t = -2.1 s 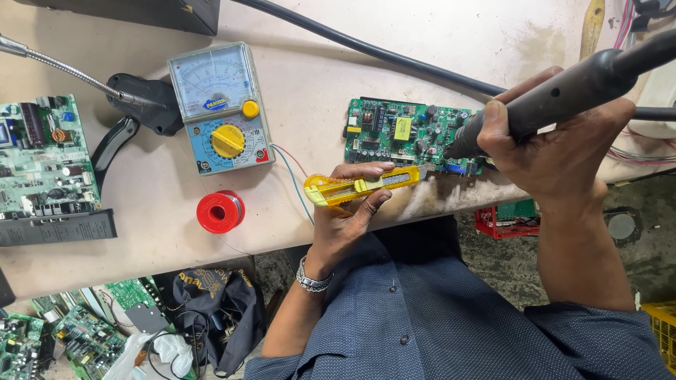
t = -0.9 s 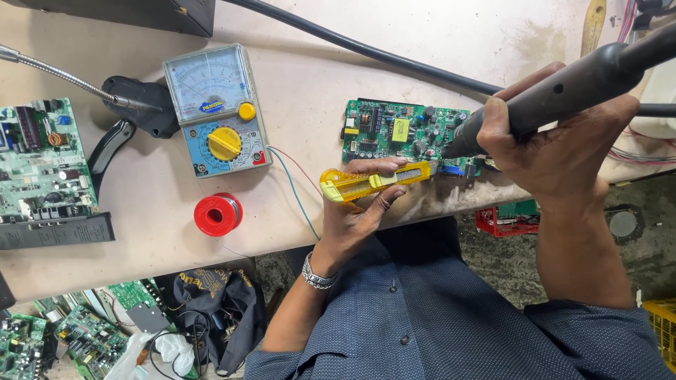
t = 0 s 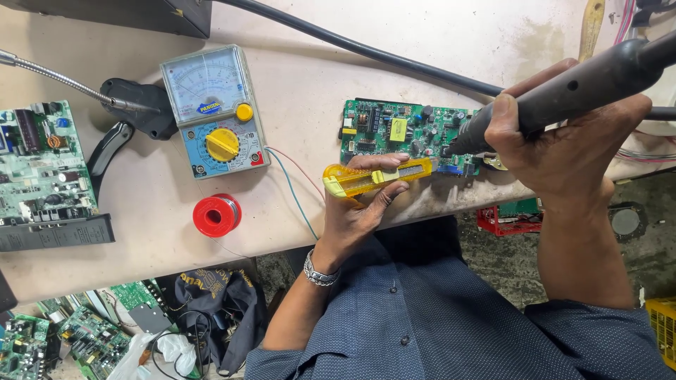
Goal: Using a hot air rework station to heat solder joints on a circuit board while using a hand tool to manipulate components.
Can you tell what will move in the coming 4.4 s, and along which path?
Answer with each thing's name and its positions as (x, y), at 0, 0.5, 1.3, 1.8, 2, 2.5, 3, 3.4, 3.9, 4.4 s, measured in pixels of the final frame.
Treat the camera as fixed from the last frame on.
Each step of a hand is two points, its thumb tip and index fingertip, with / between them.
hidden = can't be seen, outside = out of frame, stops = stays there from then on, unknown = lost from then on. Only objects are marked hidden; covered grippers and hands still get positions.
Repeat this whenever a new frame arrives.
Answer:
black hot air gun handpiece: (557, 97) (539, 97) (557, 99) (556, 90) (547, 89) (548, 103) (564, 97) (563, 89) (560, 89) (548, 103)
left hand: (404, 186)/(396, 165) (397, 191)/(386, 167) (395, 192)/(384, 169) (394, 192)/(381, 167) (394, 191)/(382, 168) (395, 192)/(382, 167) (395, 190)/(383, 167) (395, 191)/(383, 167) (396, 191)/(386, 168) (398, 190)/(389, 167)
right hand: (497, 105)/(514, 103) (483, 103)/(502, 106) (498, 106)/(514, 110) (498, 93)/(515, 98) (490, 92)/(512, 98) (491, 108)/(509, 111) (506, 103)/(525, 102) (503, 95)/(521, 95) (501, 97)/(520, 90) (494, 105)/(505, 109)

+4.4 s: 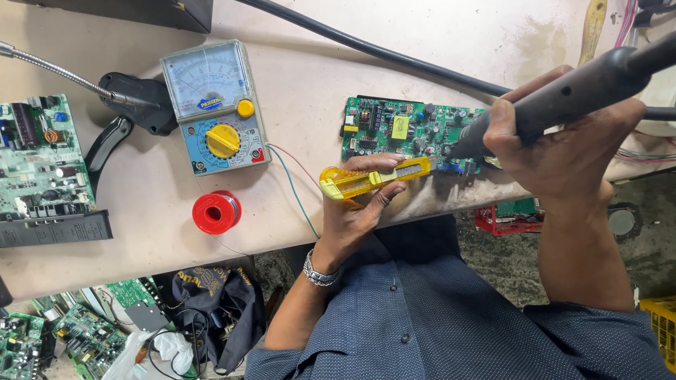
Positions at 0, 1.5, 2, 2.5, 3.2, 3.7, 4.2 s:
right hand: (497, 104)/(508, 107) (489, 101)/(507, 110) (497, 100)/(512, 101) (504, 101)/(517, 107) (489, 102)/(506, 91) (486, 102)/(506, 95) (490, 103)/(504, 114)

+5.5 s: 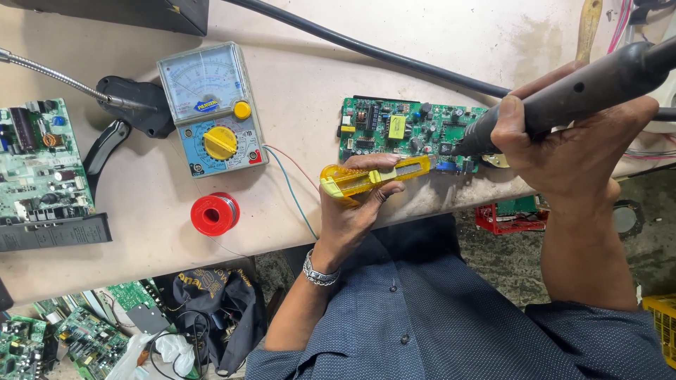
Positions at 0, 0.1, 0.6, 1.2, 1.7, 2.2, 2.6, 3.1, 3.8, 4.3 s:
yellow utility knife: (377, 175) (377, 175) (377, 176) (377, 176) (377, 176) (377, 176) (377, 177) (377, 177) (336, 191) (287, 201)
black hot air gun handpiece: (563, 98) (560, 99) (548, 98) (545, 89) (550, 87) (565, 98) (556, 104) (548, 100) (538, 91) (519, 91)
left hand: (401, 188)/(390, 162) (401, 188)/(390, 162) (402, 189)/(390, 161) (402, 188)/(389, 162) (401, 189)/(390, 163) (401, 188)/(389, 163) (403, 188)/(390, 162) (403, 190)/(390, 162) (361, 192)/(352, 172) (307, 196)/(304, 187)
right hand: (500, 104)/(519, 108) (499, 108)/(517, 105) (492, 104)/(506, 112) (488, 93)/(506, 93) (494, 91)/(518, 92) (505, 108)/(532, 93) (496, 110)/(518, 108) (490, 106)/(506, 104) (480, 96)/(499, 100) (465, 96)/(488, 103)

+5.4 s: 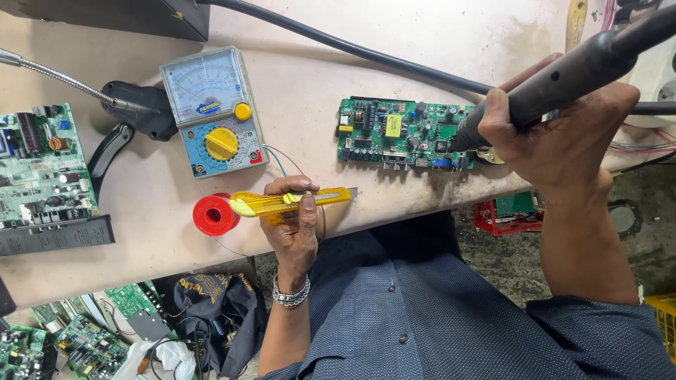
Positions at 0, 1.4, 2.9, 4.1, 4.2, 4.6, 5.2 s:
yellow utility knife: (293, 199) (292, 200) (292, 200) (370, 177) (371, 175) (377, 168) (380, 166)
black hot air gun handpiece: (544, 90) (542, 84) (529, 99) (534, 92) (532, 94) (542, 100) (548, 99)
left hand: (308, 196)/(305, 186) (307, 197)/(304, 187) (308, 196)/(305, 186) (391, 185)/(378, 162) (393, 182)/(379, 160) (402, 176)/(386, 152) (403, 174)/(389, 152)
right hand: (491, 91)/(509, 103) (490, 88)/(508, 98) (475, 104)/(498, 113) (483, 95)/(498, 103) (479, 100)/(495, 105) (492, 105)/(508, 109) (495, 104)/(511, 110)

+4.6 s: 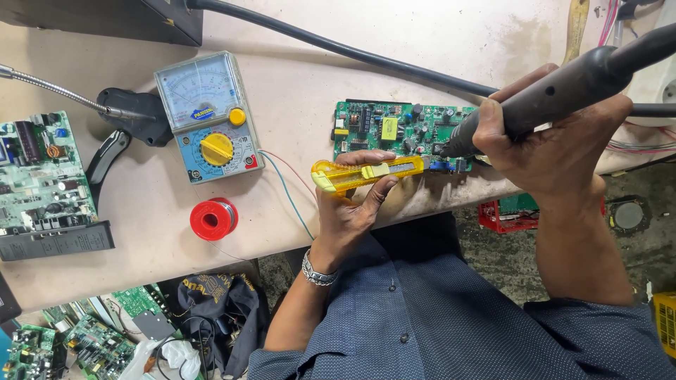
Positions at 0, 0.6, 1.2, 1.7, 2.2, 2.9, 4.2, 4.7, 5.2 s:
yellow utility knife: (370, 172) (372, 169) (348, 185) (313, 199) (313, 196) (313, 196) (315, 197) (322, 198) (368, 179)
black hot air gun handpiece: (537, 101) (542, 100) (516, 97) (505, 88) (525, 87) (525, 90) (516, 97) (535, 86) (519, 96)
left hand: (394, 180)/(379, 156) (396, 177)/(381, 155) (370, 186)/(358, 170) (334, 199)/(322, 184) (333, 197)/(321, 183) (334, 196)/(322, 182) (337, 198)/(324, 183) (342, 201)/(330, 186) (392, 186)/(377, 168)
right hand: (485, 107)/(503, 110) (489, 106)/(506, 111) (466, 102)/(486, 110) (458, 89)/(476, 107) (475, 89)/(492, 104) (472, 95)/(492, 103) (462, 107)/(484, 106) (485, 91)/(504, 102) (466, 101)/(488, 112)

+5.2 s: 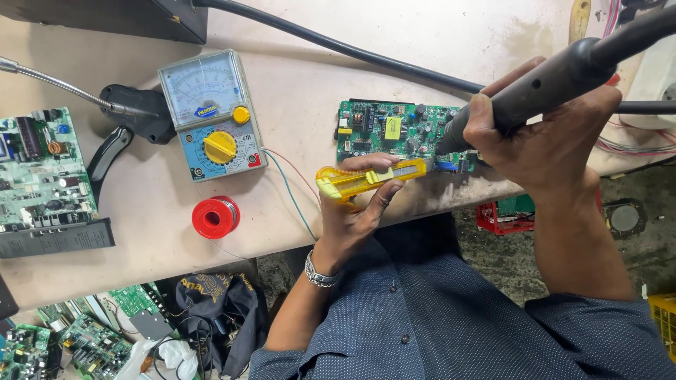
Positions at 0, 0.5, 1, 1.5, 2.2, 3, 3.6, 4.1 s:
black hot air gun handpiece: (525, 96) (540, 100) (541, 99) (546, 99) (546, 93) (535, 87) (540, 87) (572, 91)
left hand: (397, 185)/(383, 166) (402, 177)/(390, 155) stops
right hand: (472, 100)/(493, 111) (484, 108)/(504, 104) (488, 107)/(504, 105) (492, 103)/(511, 106) (494, 98)/(511, 106) (485, 90)/(502, 105) (489, 91)/(505, 101) (514, 91)/(628, 71)

